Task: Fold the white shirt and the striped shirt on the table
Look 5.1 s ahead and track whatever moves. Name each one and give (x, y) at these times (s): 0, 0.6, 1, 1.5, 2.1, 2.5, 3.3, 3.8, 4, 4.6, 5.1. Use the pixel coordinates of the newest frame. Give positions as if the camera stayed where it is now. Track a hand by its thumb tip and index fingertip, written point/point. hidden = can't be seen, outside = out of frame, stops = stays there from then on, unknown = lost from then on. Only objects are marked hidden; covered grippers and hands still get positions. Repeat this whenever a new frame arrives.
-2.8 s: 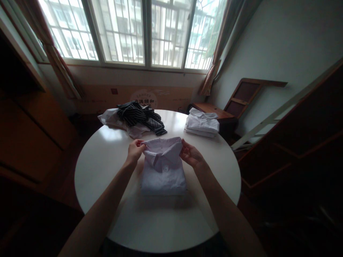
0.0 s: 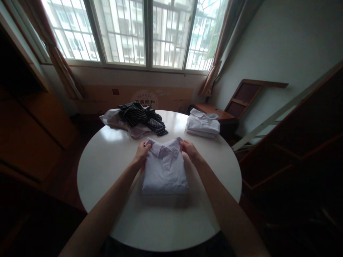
white collared shirt: (165, 168) (165, 169) (166, 169) (165, 169) (165, 169) (166, 169) (167, 168) (167, 169) (169, 168) (169, 166) (168, 159)
right hand: (178, 143)/(178, 146) (175, 143)/(174, 139) (165, 152)/(165, 146) (169, 150)/(167, 146) (179, 144)/(178, 144) (179, 147)/(182, 153) (178, 145)/(182, 155) (179, 151)/(181, 155) (178, 149)/(179, 153) (177, 150)/(180, 154) (178, 146)/(180, 151)

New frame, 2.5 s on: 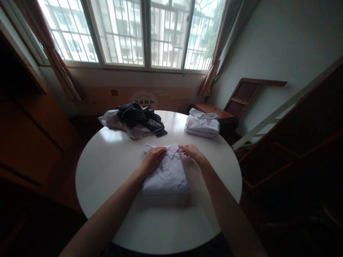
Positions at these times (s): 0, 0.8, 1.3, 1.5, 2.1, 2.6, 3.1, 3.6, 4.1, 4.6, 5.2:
white collared shirt: (165, 170) (166, 169) (166, 169) (168, 168) (168, 166) (167, 159) stops
left hand: (165, 154)/(168, 151) (166, 155)/(169, 151) (166, 155)/(169, 151) (166, 155)/(169, 151) (144, 142)/(145, 146) (150, 145)/(150, 152) (150, 147)/(149, 150) (150, 145)/(151, 143) (151, 144)/(151, 145) (153, 151)/(150, 153) (154, 162)/(147, 164)
right hand: (178, 147)/(182, 153) (177, 145)/(181, 155) (178, 151)/(181, 155) (177, 149)/(179, 153) (176, 150)/(179, 154) (177, 146)/(179, 151) (177, 147)/(178, 151) (177, 145)/(177, 147) (178, 145)/(180, 150) (177, 152)/(181, 153) (181, 160)/(183, 163)

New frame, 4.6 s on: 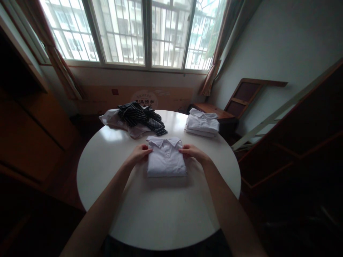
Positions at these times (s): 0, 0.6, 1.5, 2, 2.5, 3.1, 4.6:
white collared shirt: (166, 157) (167, 156) (165, 149) (165, 148) (165, 145) stops
left hand: (154, 150)/(151, 152) (154, 161)/(148, 163) (151, 156)/(150, 159) (152, 156)/(148, 159) (152, 150)/(148, 153) (150, 152)/(150, 153) (149, 156)/(151, 155)
right hand: (177, 151)/(182, 153) (181, 159)/(183, 162) (183, 159)/(177, 159) (182, 157)/(178, 159) (181, 152)/(179, 152) (182, 156)/(179, 155) (182, 159)/(181, 159)

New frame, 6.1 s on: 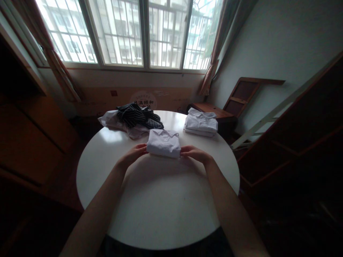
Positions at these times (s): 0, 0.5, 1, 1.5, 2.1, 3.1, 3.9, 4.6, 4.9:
right hand: (181, 156)/(176, 155) (180, 150)/(179, 152) (180, 149)/(179, 150) (178, 146)/(181, 147) (179, 151)/(175, 150) (181, 147)/(181, 149) (183, 155)/(181, 156) (176, 152)/(179, 156) (176, 152)/(178, 155)

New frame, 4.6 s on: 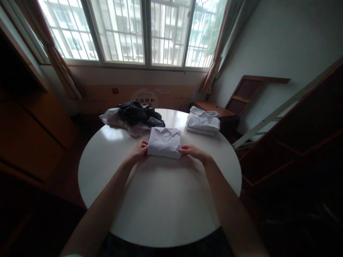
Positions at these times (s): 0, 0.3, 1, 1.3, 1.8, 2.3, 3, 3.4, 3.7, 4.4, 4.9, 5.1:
white collared shirt: (165, 143) (164, 143) (165, 143) (164, 143) (166, 143) (166, 144) (166, 146) (166, 146) (166, 146) (164, 159) stops
right hand: (177, 151)/(180, 155) (177, 151)/(179, 154) (181, 158)/(177, 154) (181, 158)/(176, 154) (182, 156)/(179, 153) (180, 146)/(181, 152) (178, 149)/(184, 153) (177, 149)/(184, 152) (177, 145)/(180, 147) (180, 149)/(183, 146) (163, 152)/(166, 143) (167, 147)/(171, 140)

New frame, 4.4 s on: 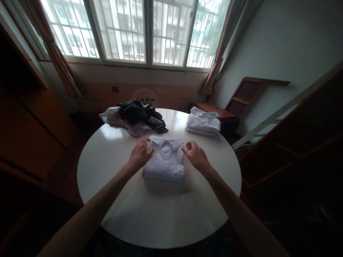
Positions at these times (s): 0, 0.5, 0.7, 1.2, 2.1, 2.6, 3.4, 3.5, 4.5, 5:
white collared shirt: (165, 159) (164, 161) (164, 161) (164, 161) (164, 160) (165, 161) (171, 154) (171, 154) (166, 158) (166, 158)
left hand: (152, 148)/(151, 142) (164, 151)/(161, 142) (164, 148)/(161, 142) (152, 141)/(153, 142) (154, 139)/(157, 142) (157, 141)/(156, 139) (164, 153)/(167, 150) (164, 153)/(167, 150) (150, 141)/(146, 140) (151, 143)/(147, 140)
right hand: (181, 150)/(184, 147) (163, 152)/(166, 143) (167, 147)/(171, 140) (186, 140)/(186, 138) (178, 144)/(184, 139) (176, 145)/(171, 145) (186, 139)/(181, 137) (186, 138)/(181, 138) (180, 148)/(180, 150) (177, 147)/(178, 149)

